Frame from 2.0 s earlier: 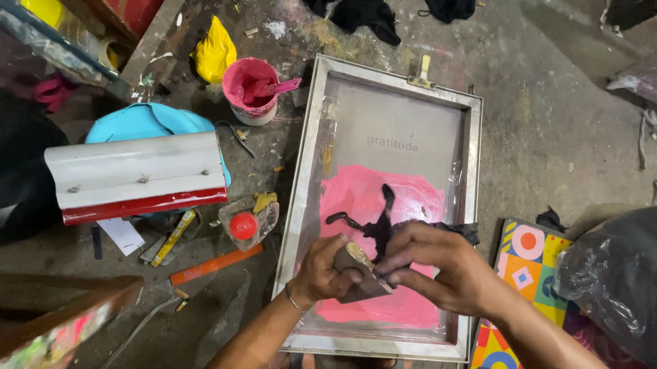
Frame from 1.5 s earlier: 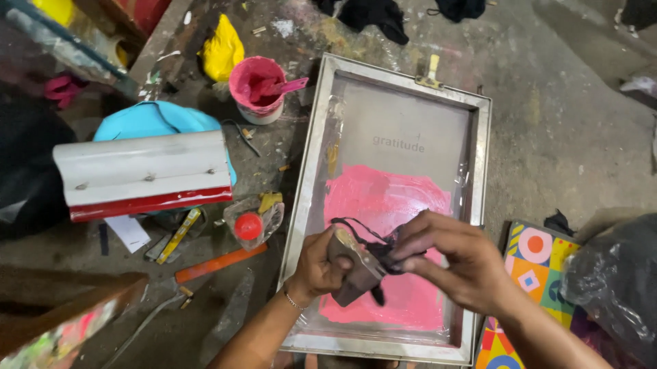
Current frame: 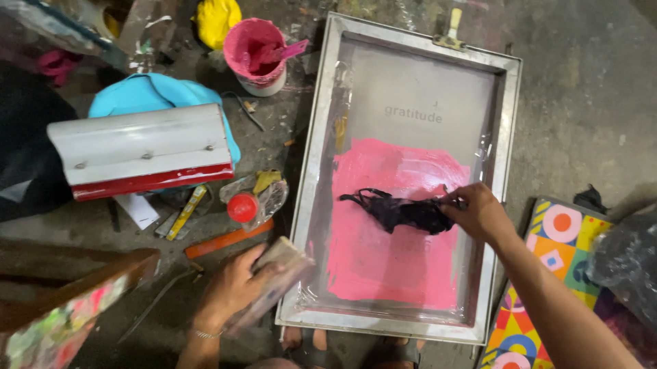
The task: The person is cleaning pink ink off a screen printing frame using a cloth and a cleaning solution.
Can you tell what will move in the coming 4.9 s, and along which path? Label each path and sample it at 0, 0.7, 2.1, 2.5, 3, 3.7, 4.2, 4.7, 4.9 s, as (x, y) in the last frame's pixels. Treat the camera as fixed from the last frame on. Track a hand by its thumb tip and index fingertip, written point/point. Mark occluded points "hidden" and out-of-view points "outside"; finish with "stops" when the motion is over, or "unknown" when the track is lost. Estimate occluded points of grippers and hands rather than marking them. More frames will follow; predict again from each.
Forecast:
small wooden squeegee: (270, 285) (249, 306) stops
black rag with loose strings: (409, 212) (452, 231) (385, 269) (389, 262) (367, 234) (418, 264) (408, 235) (388, 238) (442, 190)
clear plastic bottle with red cap: (254, 202) (254, 202) (259, 281) (270, 278) (244, 283) (297, 278) (314, 261) (296, 248) (291, 245)
left hand: (280, 266)/(269, 249) (256, 248)/(220, 224) (331, 304)/(319, 257) (322, 310)/(325, 257) (306, 304)/(307, 254) (351, 291)/(362, 262) (361, 288)/(365, 240) (348, 271)/(343, 220) (345, 264)/(333, 215)
right hand: (442, 209)/(450, 200) (484, 244)/(484, 230) (395, 295)/(386, 290) (395, 285)/(391, 281) (350, 269)/(348, 266) (418, 295)/(409, 278) (400, 261)/(404, 233) (385, 255)/(382, 227) (420, 218)/(424, 195)

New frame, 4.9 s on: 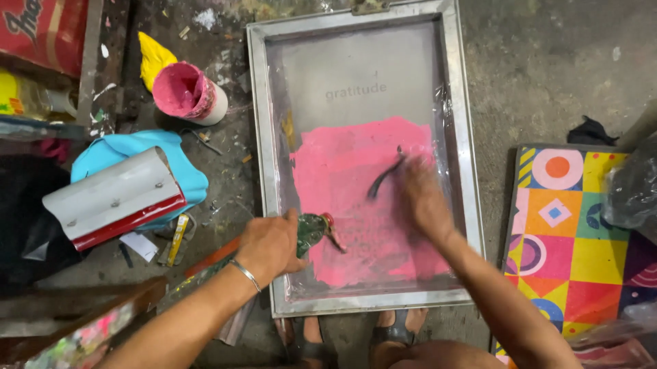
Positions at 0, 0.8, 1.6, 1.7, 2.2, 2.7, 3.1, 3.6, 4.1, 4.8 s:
black rag with loose strings: (402, 169) (318, 187) (295, 179) (301, 220) (325, 241) (317, 182) (317, 233) (388, 225) (414, 249) (391, 265)
clear plastic bottle with red cap: (257, 256) (255, 245) (237, 277) (239, 277) (254, 253) (211, 195) (205, 202) (202, 198) stops
left hand: (305, 265)/(288, 221) (294, 256)/(273, 210) (291, 282)/(271, 225) (291, 287)/(273, 235) (283, 267)/(266, 232) (234, 205)/(189, 179) (233, 211)/(199, 189) (266, 280)/(258, 273) (280, 293)/(268, 300) (283, 296)/(269, 295)
right hand: (387, 202)/(385, 179) (326, 213)/(308, 194) (311, 193)/(284, 182) (311, 240)/(289, 226) (325, 246)/(298, 235) (312, 222)/(305, 199) (332, 252)/(326, 242) (398, 244)/(388, 238) (421, 260)/(413, 261) (401, 270)/(393, 271)

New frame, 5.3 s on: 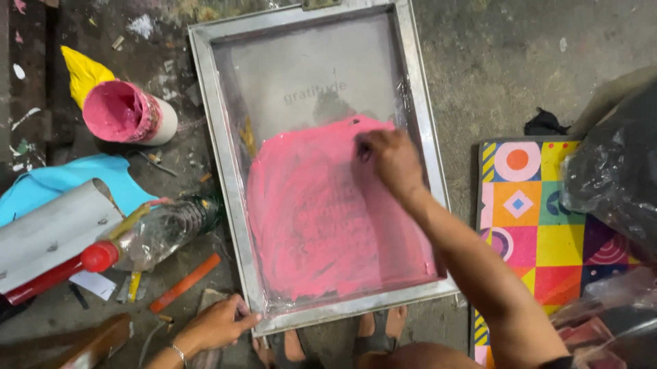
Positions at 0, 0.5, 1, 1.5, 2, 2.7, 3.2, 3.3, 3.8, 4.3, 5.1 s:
black rag with loose strings: (364, 150) (318, 165) (335, 124) (280, 151) (328, 187) (394, 199) (392, 266) (391, 256) (334, 227) outside hidden
left hand: (260, 317)/(244, 321) (261, 313)/(246, 320) (259, 309)/(245, 318) (261, 312)/(246, 317) (263, 310)/(249, 316) (254, 305)/(245, 316) (252, 293)/(239, 283) (249, 283)/(234, 272) (273, 262)/(260, 253) (243, 249)/(230, 244) unknown
right hand: (375, 154)/(361, 142) (322, 168)/(312, 165) (336, 126)/(328, 126) (285, 160)/(273, 144) (329, 191)/(324, 193) (409, 220)/(387, 205) (408, 274)/(397, 258) (402, 266)/(396, 247) (343, 213)/(331, 207) outside outside

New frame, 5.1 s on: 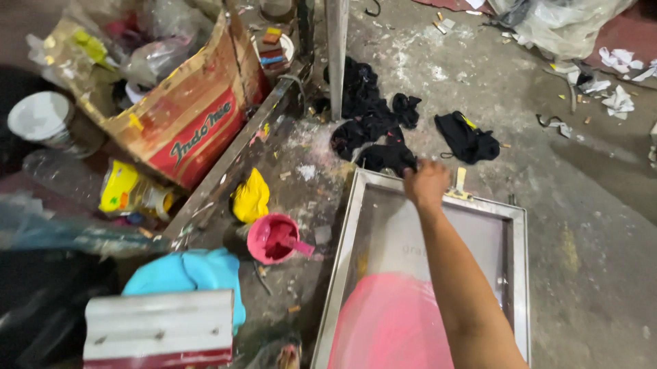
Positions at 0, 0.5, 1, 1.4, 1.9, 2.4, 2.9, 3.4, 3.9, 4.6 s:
black cloth piece: (467, 138) (460, 132) (467, 227) (374, 320) (379, 319) outside (386, 271) (455, 294) outside outside
right hand: (407, 171)/(416, 162) (469, 148)/(478, 145) (516, 236)/(509, 217) (381, 304)/(392, 277) (381, 311)/(391, 298) outside/(326, 366) (389, 281)/(388, 262) (457, 305)/(462, 285) outside outside

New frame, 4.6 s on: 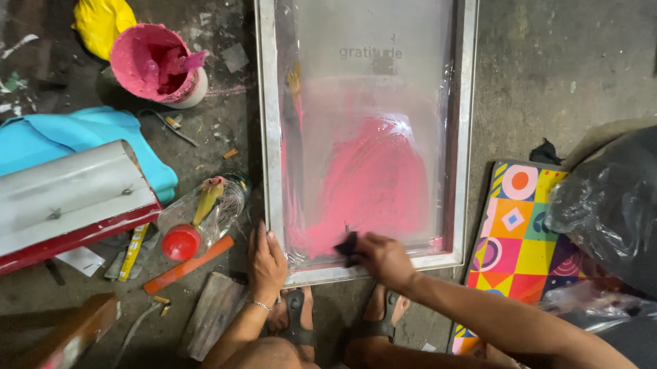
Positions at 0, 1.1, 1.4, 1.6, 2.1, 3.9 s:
black cloth piece: (350, 248) (297, 232) (357, 219) (413, 227) (301, 212) (284, 155)
right hand: (354, 256)/(357, 253) (298, 237)/(293, 220) (357, 229)/(360, 223) (414, 222)/(419, 217) (305, 218)/(304, 210) (295, 154)/(293, 147)

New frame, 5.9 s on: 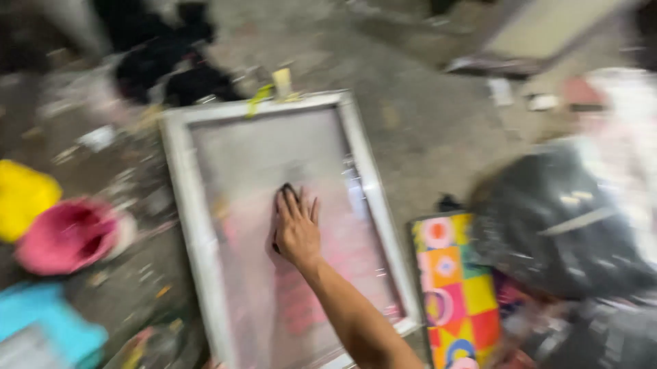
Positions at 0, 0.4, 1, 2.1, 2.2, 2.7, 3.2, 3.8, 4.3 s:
black cloth piece: (286, 210) (277, 249) (294, 224) (331, 329) (278, 349) (311, 289) (333, 246) (284, 220) (369, 221)
right hand: (284, 220)/(283, 197) (286, 256)/(288, 226) (309, 230)/(298, 207) (345, 341)/(325, 337) (299, 359)/(272, 360) (313, 305)/(302, 281) (319, 249)/(329, 242) (285, 225)/(290, 213) (366, 220)/(374, 214)

